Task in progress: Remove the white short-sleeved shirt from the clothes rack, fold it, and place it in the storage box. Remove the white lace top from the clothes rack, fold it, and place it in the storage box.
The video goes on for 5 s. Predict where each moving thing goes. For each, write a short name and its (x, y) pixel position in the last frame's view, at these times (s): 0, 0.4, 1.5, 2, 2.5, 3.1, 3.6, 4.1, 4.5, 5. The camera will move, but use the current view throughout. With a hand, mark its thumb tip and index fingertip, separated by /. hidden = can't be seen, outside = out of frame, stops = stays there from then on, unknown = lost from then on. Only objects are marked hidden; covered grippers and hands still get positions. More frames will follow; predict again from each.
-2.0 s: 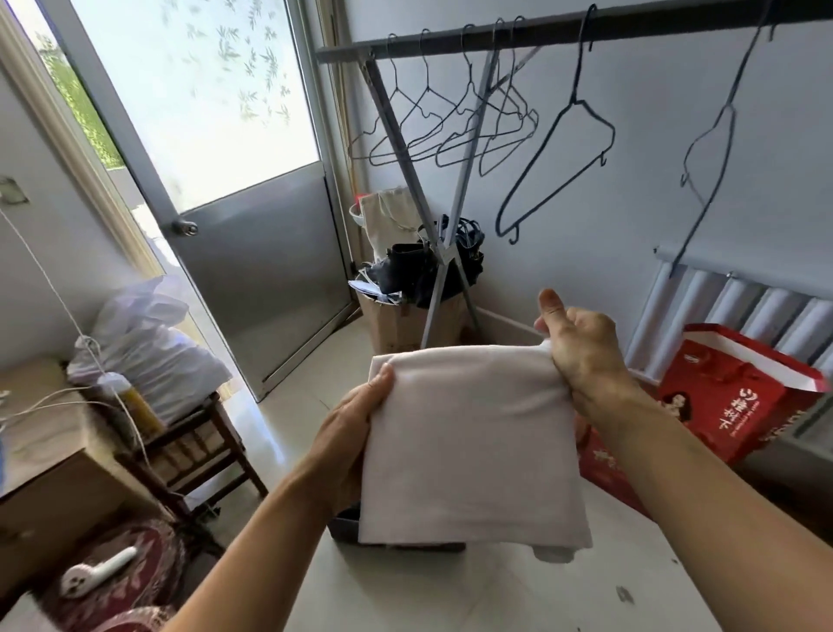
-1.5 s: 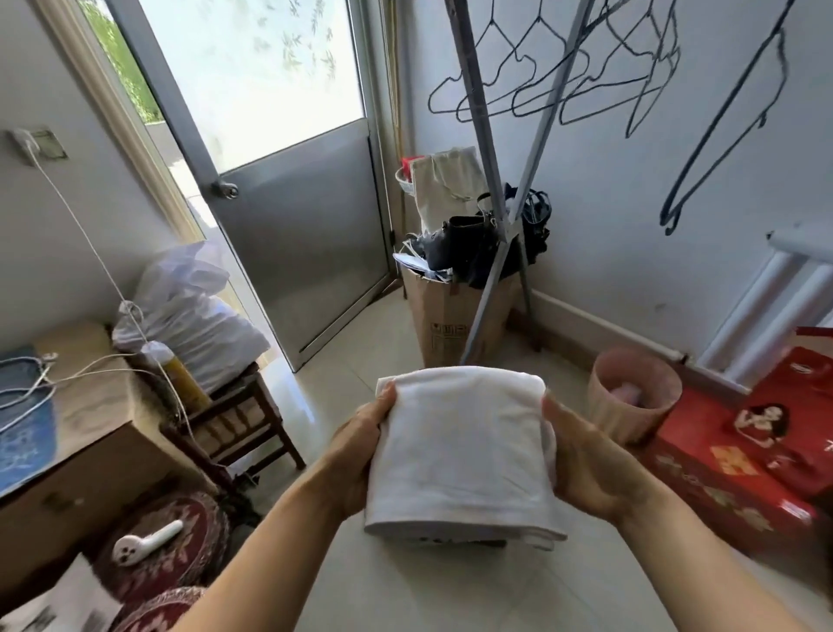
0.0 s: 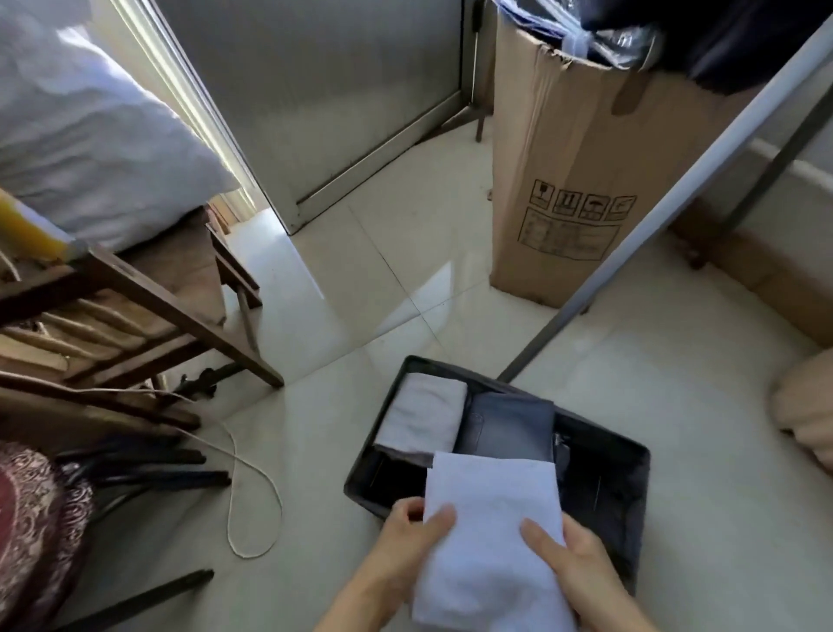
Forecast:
folded white short-sleeved shirt: (492, 545) (447, 430) (424, 417) (424, 417) (424, 417) hidden hidden hidden hidden hidden
left hand: (465, 512)/(443, 509) (404, 421)/(413, 423) (477, 476)/(488, 470) unknown
right hand: (520, 529)/(514, 519) (471, 431)/(466, 418) (531, 489)/(520, 480) unknown

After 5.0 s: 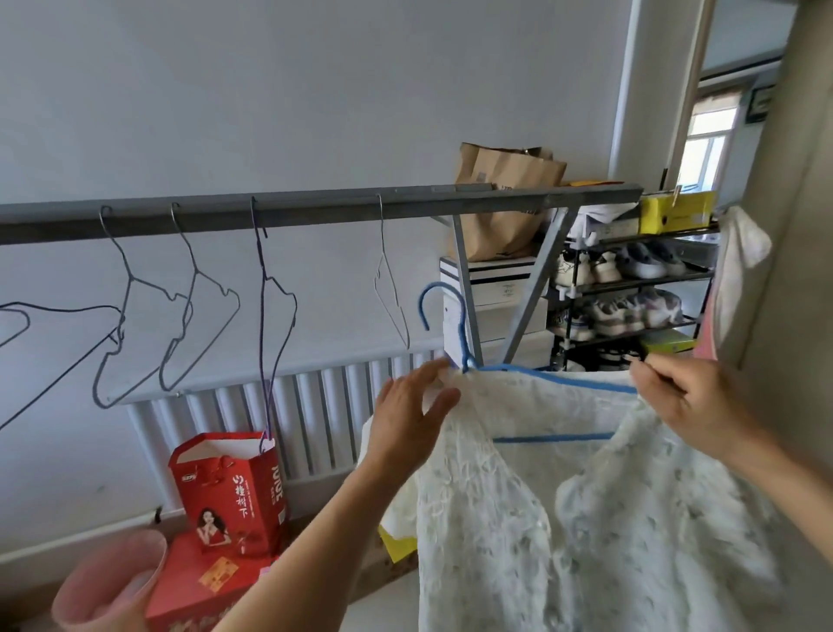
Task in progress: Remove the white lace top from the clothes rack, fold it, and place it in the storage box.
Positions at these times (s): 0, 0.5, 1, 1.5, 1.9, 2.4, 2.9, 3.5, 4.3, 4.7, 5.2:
white lace top: (573, 521) (522, 547) (394, 512) (397, 531) (355, 543) (292, 564) (312, 573) (259, 574) outside outside outside
blue clothes hanger: (501, 397) (476, 415) (395, 401) (348, 404) (346, 396) (386, 428) (459, 406) (388, 312) (268, 338) (168, 369) (168, 369)
left hand: (454, 386)/(448, 359) (416, 378)/(425, 399) (341, 373)/(348, 390) (275, 370)/(282, 393) (289, 381)/(293, 406) (298, 402)/(299, 428) (322, 420)/(320, 442) (264, 437)/(263, 462) (87, 436)/(88, 464) (1, 465)/outside outside
right hand: (636, 363)/(662, 393) (611, 367)/(636, 408) (544, 392)/(545, 371) (518, 393)/(507, 392) (495, 401)/(498, 357) (483, 397)/(480, 404) (555, 360)/(560, 373) (486, 276)/(486, 293) (315, 325)/(313, 320) (95, 484)/(88, 451) (122, 557)/(97, 583)

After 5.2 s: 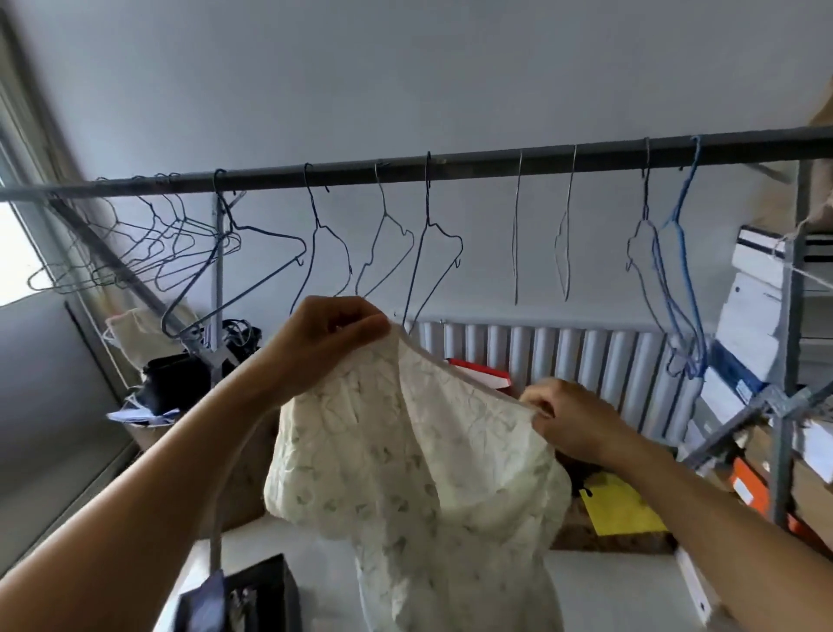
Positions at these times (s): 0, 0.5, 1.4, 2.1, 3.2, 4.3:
white lace top: (423, 489) (403, 517) (408, 511) (427, 505) (379, 473) (357, 482)
left hand: (385, 324)/(391, 336) (303, 338)/(307, 361) (386, 339)/(388, 362) (429, 392)/(411, 301) (401, 330)/(375, 353) (244, 371)/(343, 408)
right hand: (529, 414)/(522, 424) (523, 393)/(522, 399) (403, 341)/(419, 364) (390, 365)/(379, 367) (416, 331)/(410, 348) (380, 371)/(364, 368)

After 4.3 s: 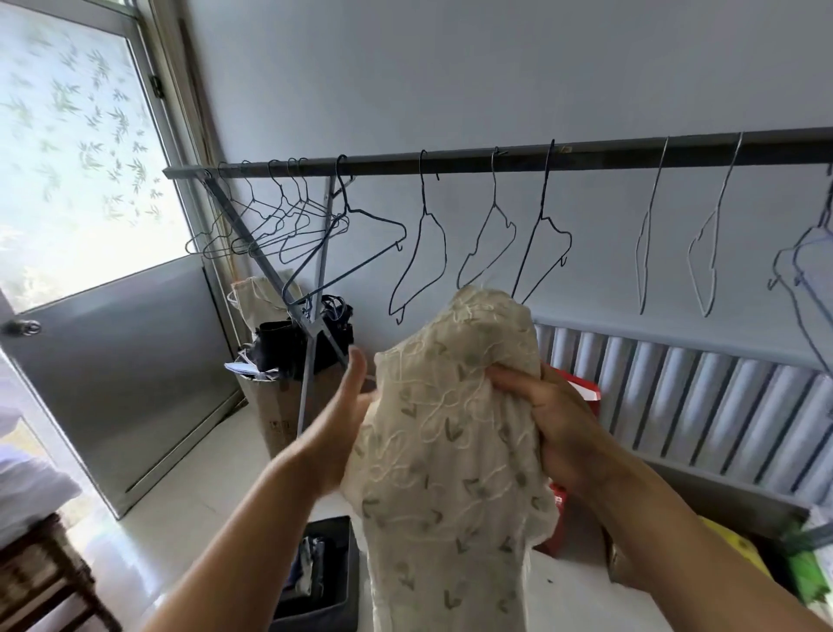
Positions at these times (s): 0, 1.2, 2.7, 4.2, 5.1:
white lace top: (449, 469) (451, 502) (431, 428) (170, 467) (213, 419)
left hand: (356, 345)/(439, 395) (410, 421)/(405, 411) (387, 437)/(430, 447) (134, 445)/(178, 444) (207, 414)/(192, 411)
right hand: (483, 364)/(467, 359) (484, 399)/(475, 403) (461, 403)/(450, 391) (172, 417)/(179, 441) (209, 400)/(221, 409)

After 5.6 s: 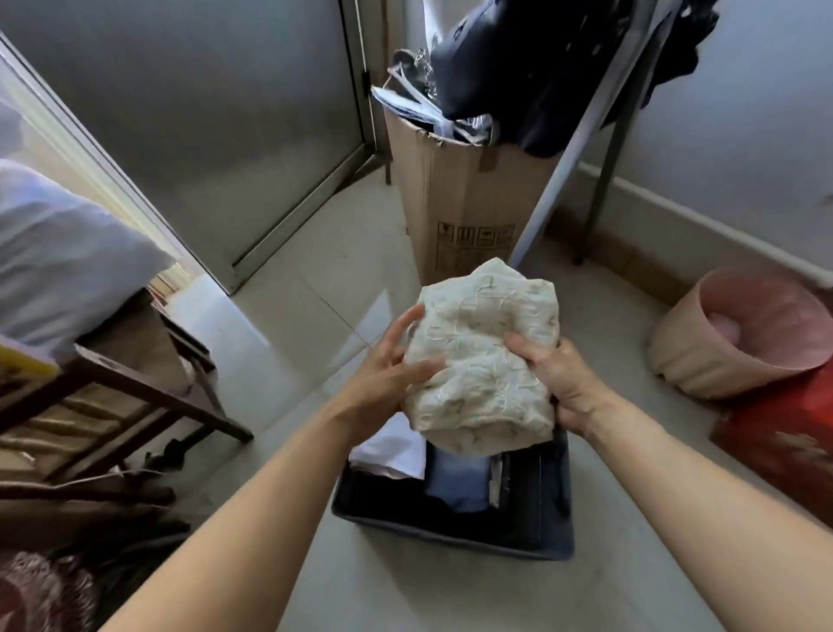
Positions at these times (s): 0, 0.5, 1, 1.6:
white lace top: (482, 358) (460, 441) (460, 453) (463, 455)
left hand: (442, 367)/(428, 312) (427, 454)/(434, 416) (437, 451)/(435, 423) (439, 448)/(441, 430)
right hand: (499, 338)/(501, 336) (474, 435)/(476, 425) (464, 453)/(467, 420) (479, 452)/(483, 424)

